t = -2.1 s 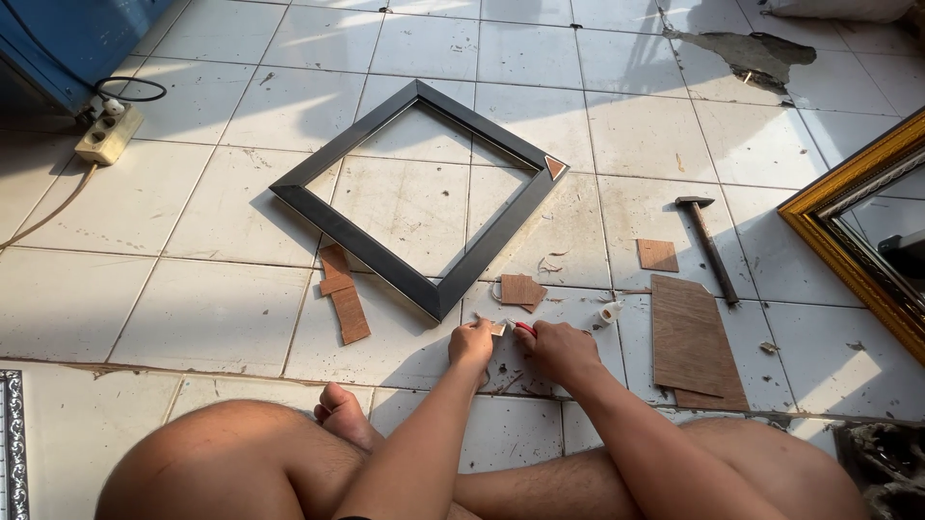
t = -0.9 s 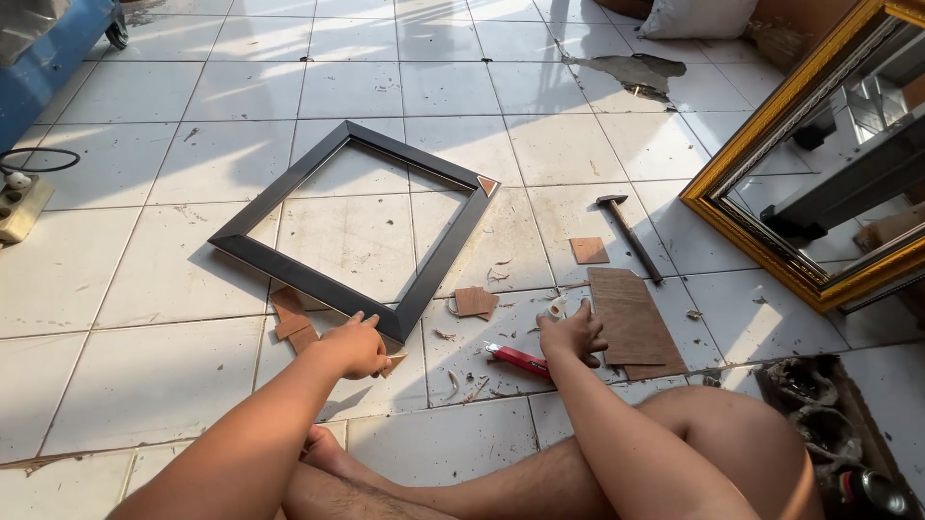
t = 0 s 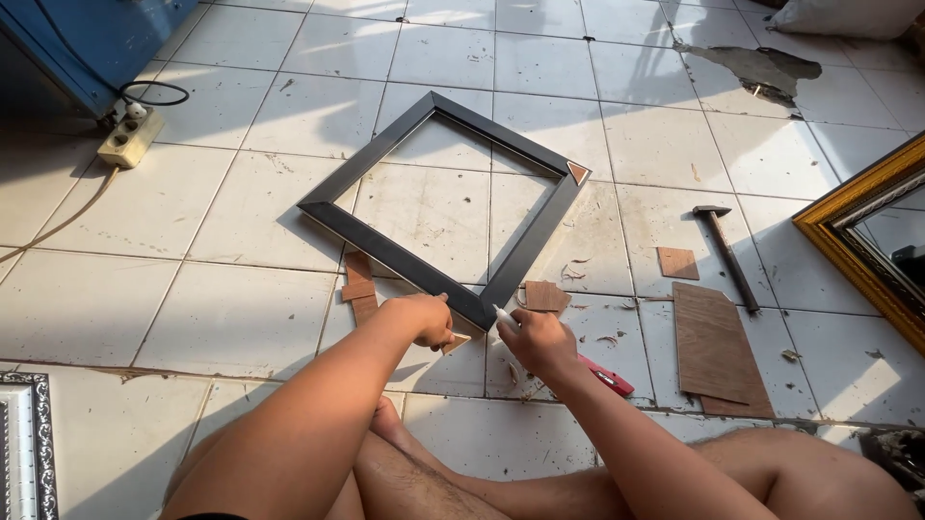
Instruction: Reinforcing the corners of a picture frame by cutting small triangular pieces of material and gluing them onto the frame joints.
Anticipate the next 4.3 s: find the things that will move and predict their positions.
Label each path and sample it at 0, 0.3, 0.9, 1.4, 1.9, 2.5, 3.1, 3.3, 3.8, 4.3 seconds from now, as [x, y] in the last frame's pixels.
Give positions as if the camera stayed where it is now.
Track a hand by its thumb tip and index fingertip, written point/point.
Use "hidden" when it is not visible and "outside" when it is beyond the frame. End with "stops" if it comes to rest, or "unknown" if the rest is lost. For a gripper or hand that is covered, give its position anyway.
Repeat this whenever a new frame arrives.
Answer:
small white glue bottle: [504, 318] [503, 317] [505, 318] [490, 321] [482, 322] [498, 308] [634, 327] stops
plywood triangle: [455, 342] [455, 343] [452, 344] [454, 347] [453, 350] [467, 320] [478, 318] [479, 315] stops
left hand: [450, 337]/[445, 345] [452, 339]/[440, 351] [452, 341]/[439, 350] [452, 344]/[440, 352] [451, 348]/[441, 349] [455, 322]/[448, 323] [463, 321]/[460, 335] [465, 318]/[461, 333] stops
right hand: [503, 326]/[513, 324] [501, 321]/[509, 321] [501, 324]/[508, 327] [486, 326]/[495, 332] [478, 326]/[489, 334] [497, 313]/[503, 316] [623, 333]/[635, 328] [622, 333]/[634, 328] [631, 346]/[658, 348] [477, 331]/[485, 294]

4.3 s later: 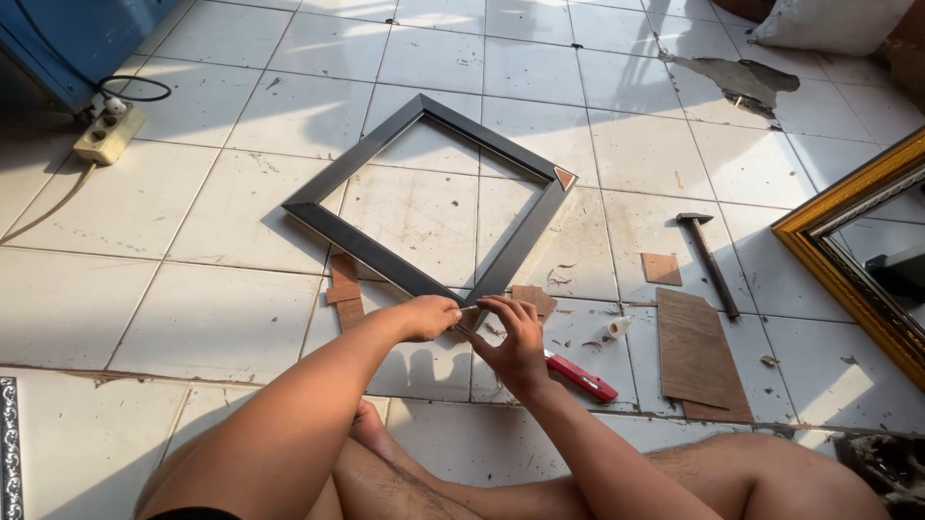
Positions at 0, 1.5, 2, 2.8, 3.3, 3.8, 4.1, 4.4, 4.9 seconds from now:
plywood triangle: [467, 313] [473, 315] [477, 333] stops
left hand: [456, 316]/[453, 332] [446, 333]/[451, 296] [441, 356]/[455, 319] [444, 353]/[458, 317] [448, 344]/[459, 312] stops
right hand: [471, 335]/[479, 298] [484, 337]/[490, 299] [481, 361]/[474, 321] [489, 361]/[473, 321] [495, 352]/[474, 323] [495, 344]/[480, 314] [485, 345]/[481, 318] [480, 343]/[487, 309] [483, 333]/[482, 337]

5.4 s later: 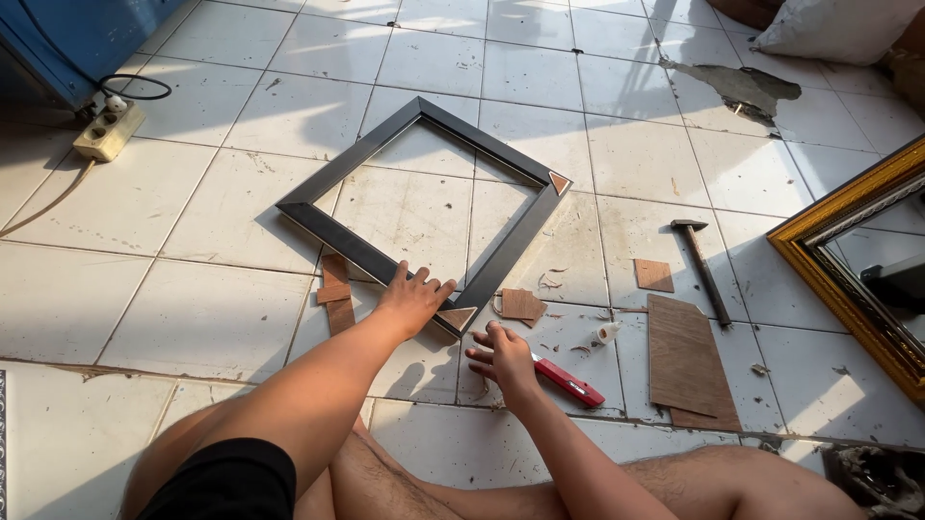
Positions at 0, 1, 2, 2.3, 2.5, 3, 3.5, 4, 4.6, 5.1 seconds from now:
black picture frame: [425, 214] [424, 212] [499, 227] [500, 200] [494, 198] [479, 201] [447, 178] [496, 217] [472, 225] [426, 201]
left hand: [420, 302]/[448, 282] [382, 234]/[393, 256] [374, 206]/[361, 227] [437, 181]/[411, 168] [479, 238]/[476, 269] [468, 257]/[455, 270] [353, 211]/[376, 225] [391, 182]/[372, 197] [466, 307]/[484, 272] [380, 267]/[409, 238]
right hand: [493, 321]/[496, 327] [478, 289]/[475, 306] [623, 259]/[609, 251] [580, 264]/[576, 253] [568, 270]/[569, 256] [536, 287]/[542, 261] [472, 295]/[485, 264] [678, 261]/[650, 252] [589, 276]/[577, 263] [540, 276]/[521, 279]

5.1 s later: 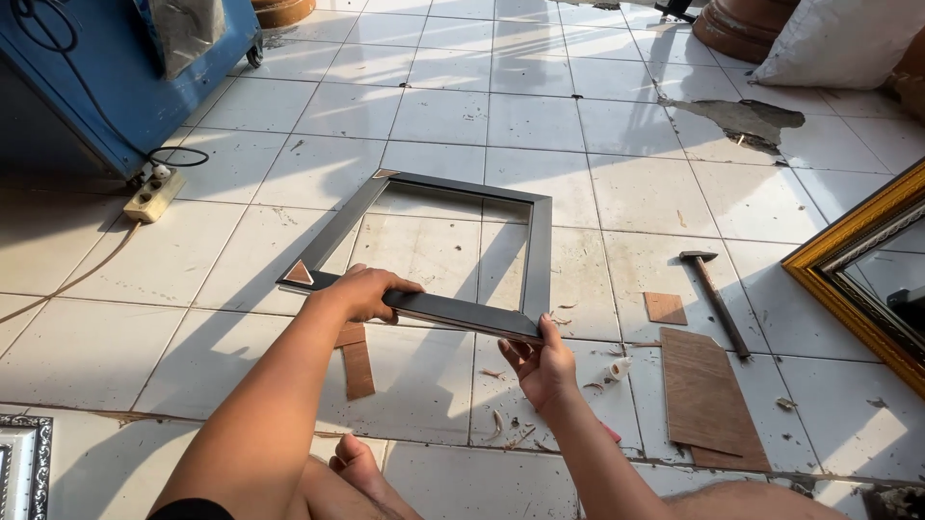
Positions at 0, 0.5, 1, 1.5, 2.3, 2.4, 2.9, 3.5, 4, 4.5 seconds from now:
black picture frame: [431, 253] [407, 249] [391, 250] [398, 258] [408, 261] stops
red utility knife: [565, 411] [565, 411] [565, 411] [565, 411] [577, 373] [580, 367] [549, 345] [543, 345] [555, 385] [586, 378]
small plywood piece: [536, 348] [536, 348] [528, 335] [550, 348] [540, 360] [542, 361] [531, 359] [527, 363] [541, 362] [543, 367]
left hand: [390, 320]/[416, 290] [415, 316]/[419, 298] [458, 354]/[465, 336] [467, 369]/[469, 362] [512, 376]/[522, 351] [516, 374]/[525, 357] [517, 361]/[521, 371] [522, 369]/[522, 365] [526, 372]/[521, 365] [526, 372]/[530, 354]
right hand: [546, 317]/[528, 321] [479, 329]/[467, 345] [536, 353]/[538, 325] [563, 346]/[561, 337] [572, 381]/[579, 378] [570, 372]/[577, 368] [546, 369]/[551, 371] [540, 369]/[545, 374] [553, 403]/[560, 411] [572, 388]/[569, 397]

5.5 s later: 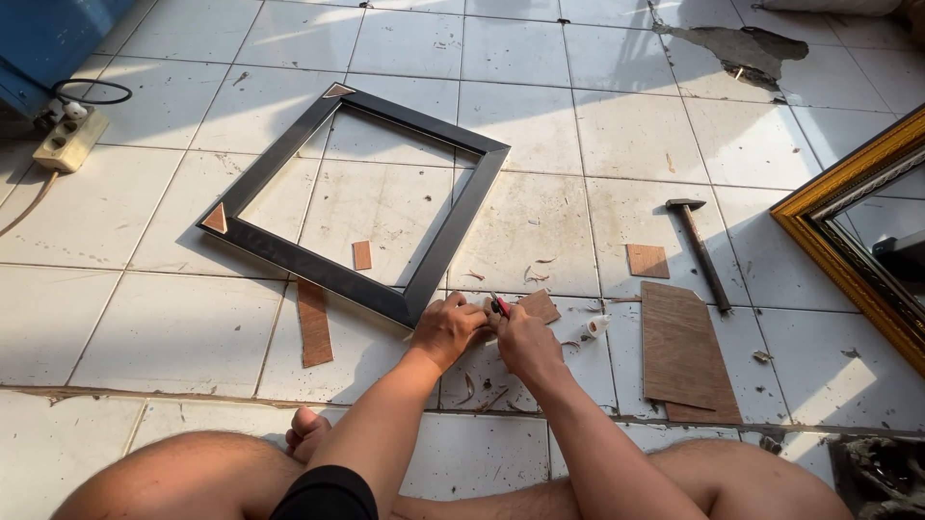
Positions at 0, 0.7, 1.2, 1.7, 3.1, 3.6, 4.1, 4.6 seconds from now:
red utility knife: [500, 308] [504, 328] [533, 348] [520, 326] [502, 373] [500, 375] [492, 366] [504, 355]
small plywood piece: [481, 328] [497, 315] [492, 320] [489, 344] [464, 345] stops
plywood triangle offcut: hidden hidden hidden [504, 378] [524, 387] stops
left hand: [482, 322]/[481, 325] [489, 326]/[478, 321] [482, 326]/[483, 317] [481, 351]/[483, 356] [453, 344]/[462, 355] stops
right hand: [506, 322]/[512, 323] [515, 340]/[521, 349] [532, 362]/[537, 368] [505, 350]/[515, 352] [494, 368]/[511, 390] [492, 370]/[509, 394] [486, 363]/[505, 390] [501, 354]/[520, 378]

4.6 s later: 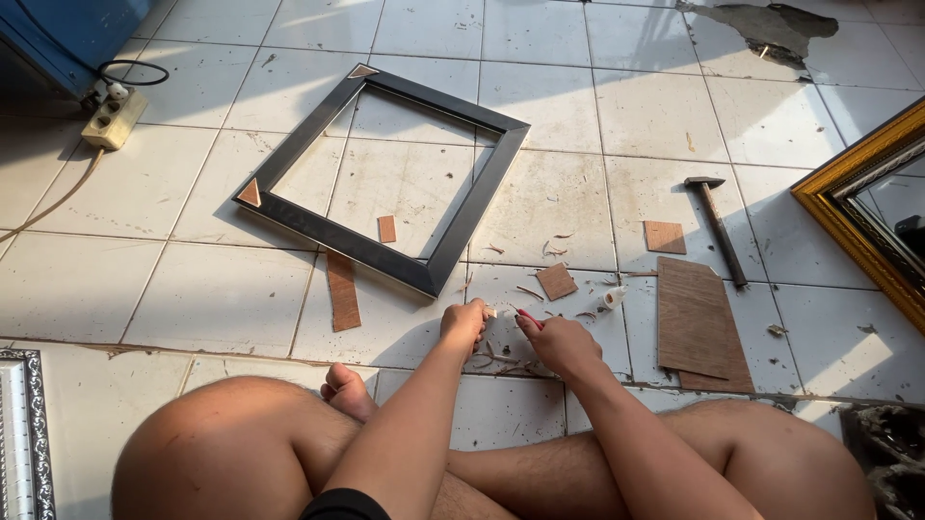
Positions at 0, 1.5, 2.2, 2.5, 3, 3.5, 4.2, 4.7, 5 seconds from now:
red utility knife: [526, 318] [516, 327] [512, 320] [533, 296] [550, 280] [544, 324] [545, 334] stops
small white glue bottle: [611, 299] [611, 299] [611, 299] [611, 299] [611, 299] [611, 299] [602, 279] [450, 272] [441, 276]
small plywood piece: [488, 311] [490, 306] [491, 311] [501, 306] [520, 306] [511, 306] [480, 242] [365, 312] [374, 316]
left hand: [481, 310]/[488, 320] [483, 305]/[483, 311] [488, 310]/[489, 315] [493, 300]/[498, 306] [516, 295]/[516, 307] [508, 297]/[504, 300] [468, 232]/[477, 232] [367, 310]/[385, 279] [366, 318]/[397, 270]
right hand: [523, 316]/[540, 341] [509, 322]/[528, 351] [508, 314]/[529, 341] [531, 295]/[533, 332] [537, 296]/[537, 303] [525, 332]/[551, 335] [584, 275]/[593, 278] [445, 282]/[460, 283] [435, 281]/[449, 285]

